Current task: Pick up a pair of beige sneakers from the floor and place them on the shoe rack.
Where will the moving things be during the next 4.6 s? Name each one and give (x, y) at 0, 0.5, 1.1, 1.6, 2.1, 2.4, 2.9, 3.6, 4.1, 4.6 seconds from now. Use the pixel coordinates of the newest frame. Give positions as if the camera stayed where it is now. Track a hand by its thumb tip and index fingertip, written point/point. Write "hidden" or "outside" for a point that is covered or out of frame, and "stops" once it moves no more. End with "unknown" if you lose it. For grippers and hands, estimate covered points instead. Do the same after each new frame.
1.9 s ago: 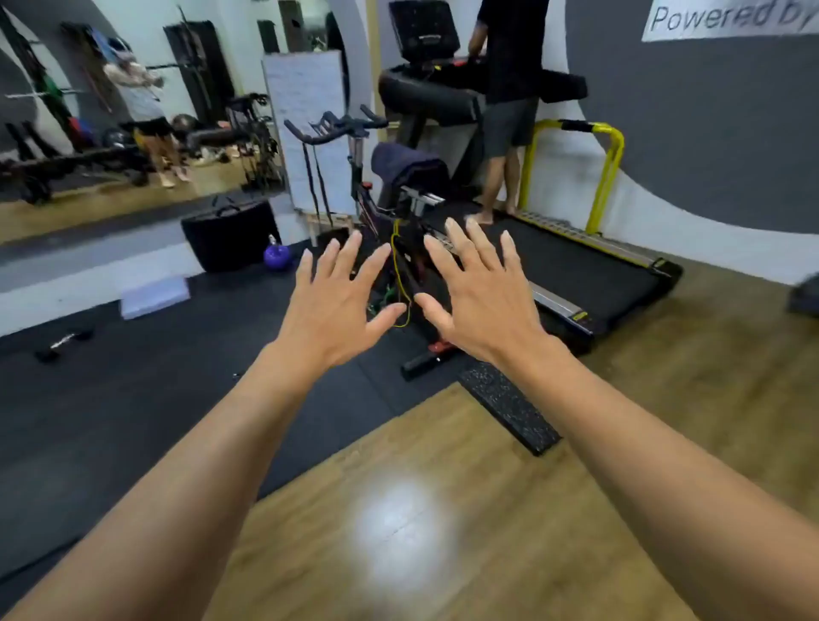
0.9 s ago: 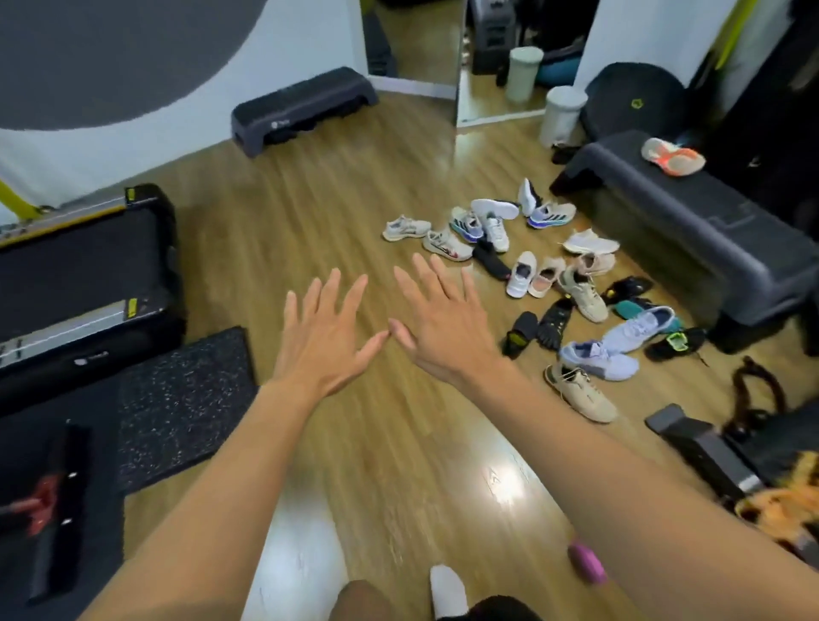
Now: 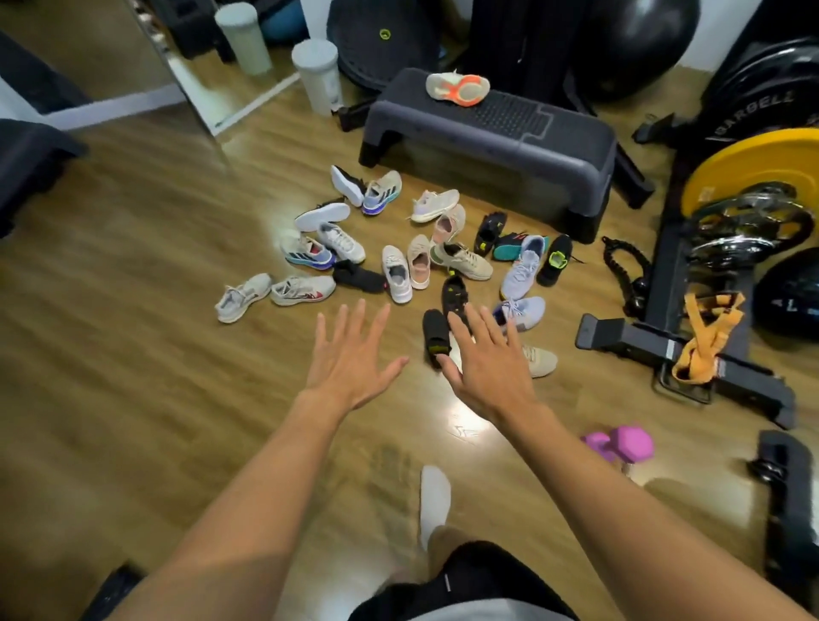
beige knit sneaker: (534, 361) (534, 361) (534, 361) (524, 359) (520, 361) (525, 397) (525, 411) stops
left hand: (407, 351)/(384, 297) (428, 265)/(424, 230) (492, 311)/(497, 288) (503, 350)/(508, 333) (499, 354)/(501, 349) (503, 389)/(506, 387) (499, 403)/(505, 401) (453, 261)/(457, 256) (450, 245)/(453, 242) (447, 246)/(451, 240)
right hand: (441, 353)/(454, 313) (437, 277)/(457, 259) (492, 314)/(511, 312) (501, 353)/(516, 363) (512, 367)/(516, 365) (518, 401)/(520, 401) (509, 412)/(516, 414) (460, 262)/(458, 269) (449, 253)/(451, 259) (450, 255)/(451, 260)

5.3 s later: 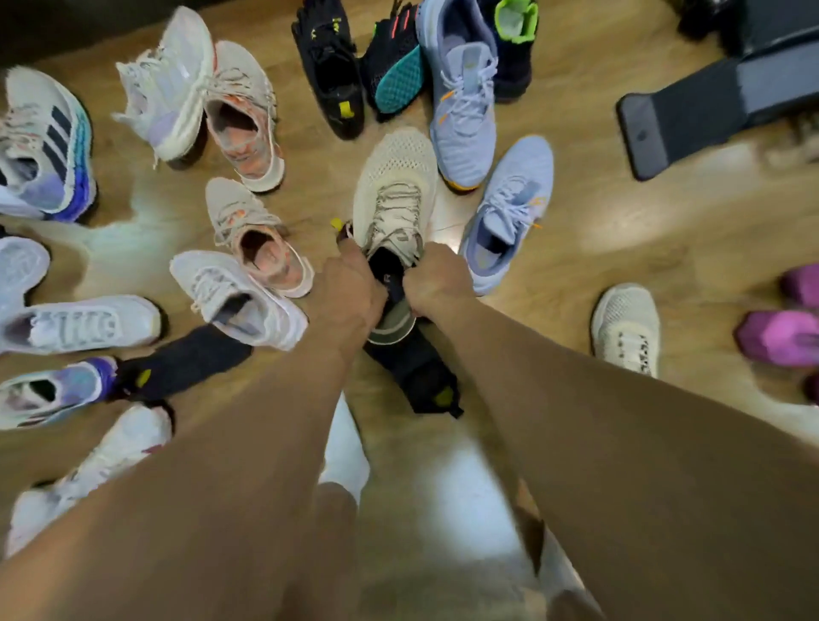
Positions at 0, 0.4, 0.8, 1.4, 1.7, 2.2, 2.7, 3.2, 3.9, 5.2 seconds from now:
beige knit sneaker: (627, 339) (627, 339) (627, 339) (616, 351) (641, 375) outside hidden hidden hidden hidden
beige knit sneaker: (393, 228) (573, 376) (573, 349) (573, 349) (588, 378) hidden hidden hidden hidden hidden
left hand: (376, 278)/(349, 251) (554, 403)/(536, 390) (561, 387)/(544, 363) (569, 406)/(554, 383) (581, 435)/(572, 415) unknown
right hand: (412, 271)/(415, 271) (604, 413)/(602, 407) (600, 390)/(599, 376) (638, 418)/(643, 399) (683, 449)/(683, 437) unknown

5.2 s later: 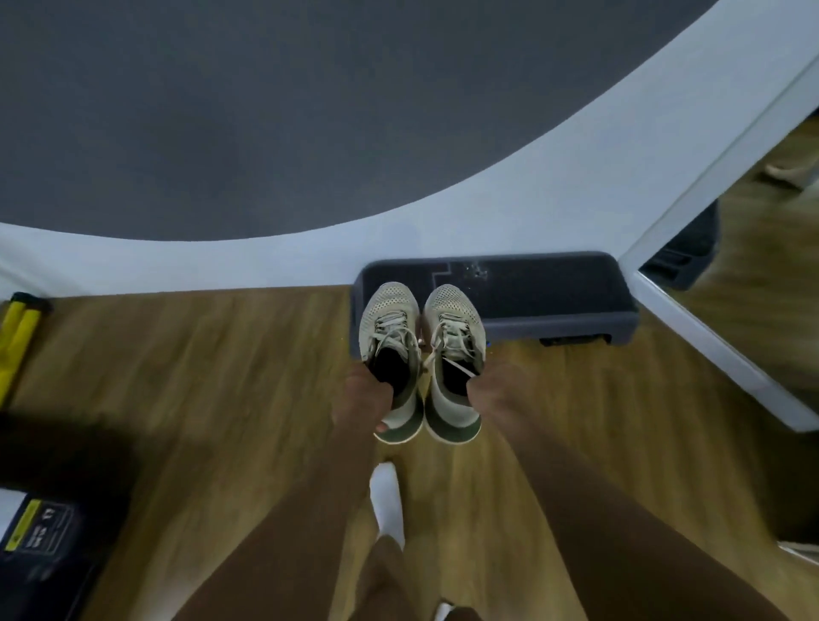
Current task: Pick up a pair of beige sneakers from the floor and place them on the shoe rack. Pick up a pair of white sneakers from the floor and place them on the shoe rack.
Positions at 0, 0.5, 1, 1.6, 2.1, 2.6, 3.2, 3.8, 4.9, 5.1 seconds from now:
beige knit sneaker: (453, 359) (424, 308) (413, 299) (414, 300) (409, 288) stops
beige knit sneaker: (392, 359) (381, 304) (380, 295) (380, 294) (378, 287) stops
left hand: (378, 390)/(364, 382) (378, 317)/(368, 307) (377, 307)/(374, 299) (376, 309)/(374, 299) (428, 252)/(422, 242) (555, 206)/(571, 180) outside unknown
right hand: (480, 383)/(478, 385) (436, 304)/(435, 305) (423, 299)/(422, 298) (420, 305)/(423, 301) (432, 251)/(440, 243) (571, 199)/(605, 188) outside unknown

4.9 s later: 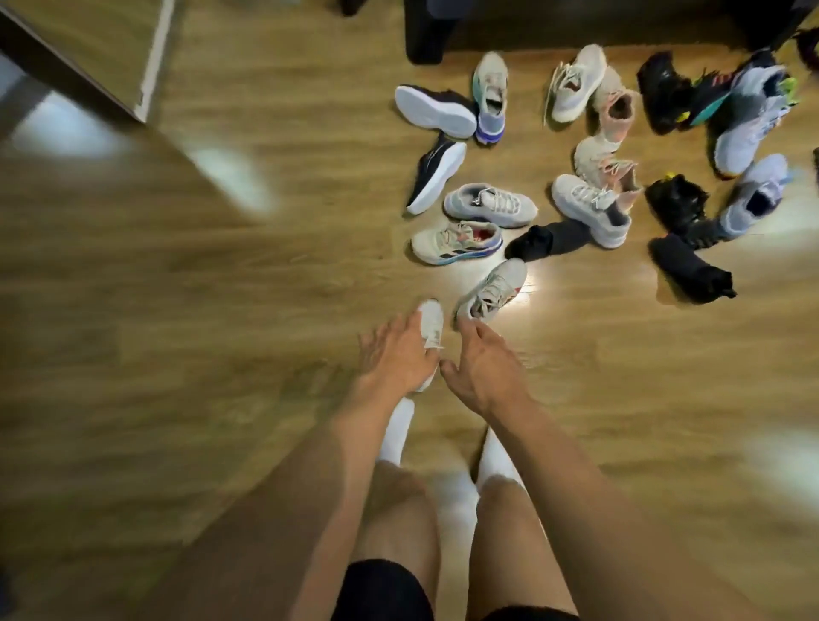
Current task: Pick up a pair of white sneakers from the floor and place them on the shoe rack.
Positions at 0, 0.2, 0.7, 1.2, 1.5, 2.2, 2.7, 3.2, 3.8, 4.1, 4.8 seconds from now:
white sneaker with red accents: (430, 335) (430, 335) (426, 339) (408, 339) (413, 336) (413, 336) (405, 342) (394, 355) (67, 416) outside outside
white sneaker with red accents: (493, 292) (493, 292) (493, 292) (493, 292) (495, 293) (437, 325) (433, 330) (420, 336) (155, 332) outside outside
left hand: (434, 346)/(416, 306) (436, 348)/(420, 324) (419, 358)/(407, 340) (413, 357)/(394, 347) (469, 312)/(464, 297) (447, 351)/(439, 345) (418, 370)/(393, 365) (406, 377)/(394, 376) (94, 444)/(61, 441) outside outside
right hand: (442, 360)/(460, 320) (445, 357)/(452, 325) (425, 365)/(436, 337) (424, 356)/(418, 326) (480, 321)/(483, 323) (453, 340)/(456, 329) (447, 347)/(448, 336) (439, 347)/(442, 342) (186, 354)/(195, 331) outside outside

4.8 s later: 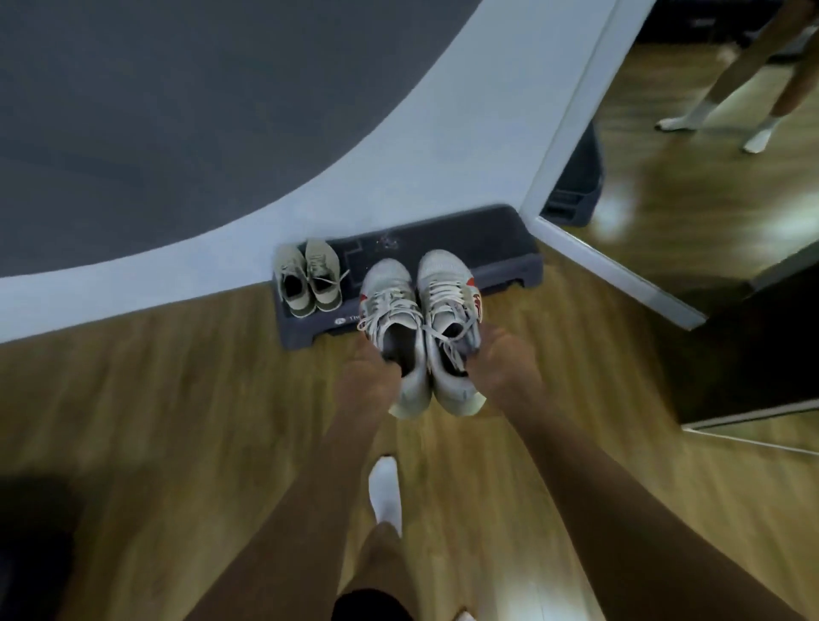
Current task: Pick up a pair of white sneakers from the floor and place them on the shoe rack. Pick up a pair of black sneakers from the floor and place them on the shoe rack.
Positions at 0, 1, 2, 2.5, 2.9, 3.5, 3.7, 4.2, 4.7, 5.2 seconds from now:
white sneaker with red accents: (393, 333) (359, 245) (357, 249) (362, 234) (362, 234) hidden hidden hidden hidden hidden
white sneaker with red accents: (450, 328) (385, 242) (379, 244) (382, 235) (382, 235) hidden hidden hidden hidden hidden
left hand: (382, 353)/(367, 336) (357, 266)/(346, 259) (359, 270)/(344, 266) (430, 203)/(429, 190) (595, 147)/(604, 129) outside outside unknown
right hand: (474, 344)/(479, 342) (400, 250)/(401, 250) (391, 260)/(392, 255) (446, 199)/(456, 199) (607, 146)/(630, 145) outside outside unknown

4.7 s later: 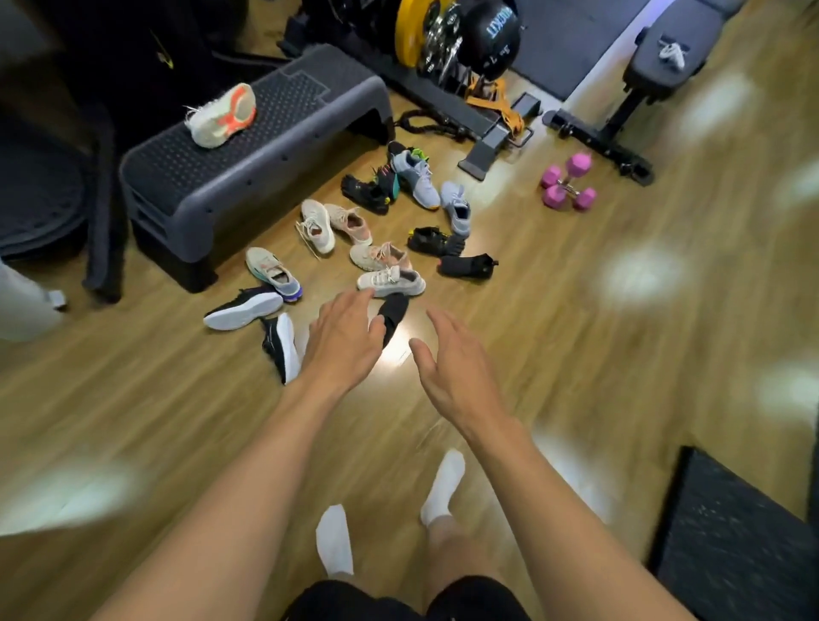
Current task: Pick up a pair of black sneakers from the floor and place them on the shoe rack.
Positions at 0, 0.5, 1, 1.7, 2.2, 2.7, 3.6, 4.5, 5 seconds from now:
black slip-on sneaker: (392, 315) (392, 315) (392, 315) (393, 318) (417, 330) (417, 325) (417, 325) (416, 330) (419, 306)
black slip-on sneaker: (467, 266) (467, 266) (467, 266) (467, 266) (467, 266) (459, 264) (436, 321) (431, 323) (431, 294)
left hand: (378, 314)/(370, 287) (413, 269)/(399, 253) (398, 302)/(390, 291) (387, 323)/(384, 323) (425, 335)/(419, 339) (478, 263)/(468, 266) (447, 321)/(436, 311) (430, 347)/(424, 349) (433, 317)/(427, 323)
right hand: (415, 336)/(429, 306) (447, 263)/(455, 246) (409, 296)/(413, 295) (403, 324)/(403, 323) (431, 326)/(427, 327) (480, 256)/(475, 249) (464, 309)/(454, 311) (451, 318)/(443, 315) (458, 276)/(443, 274)

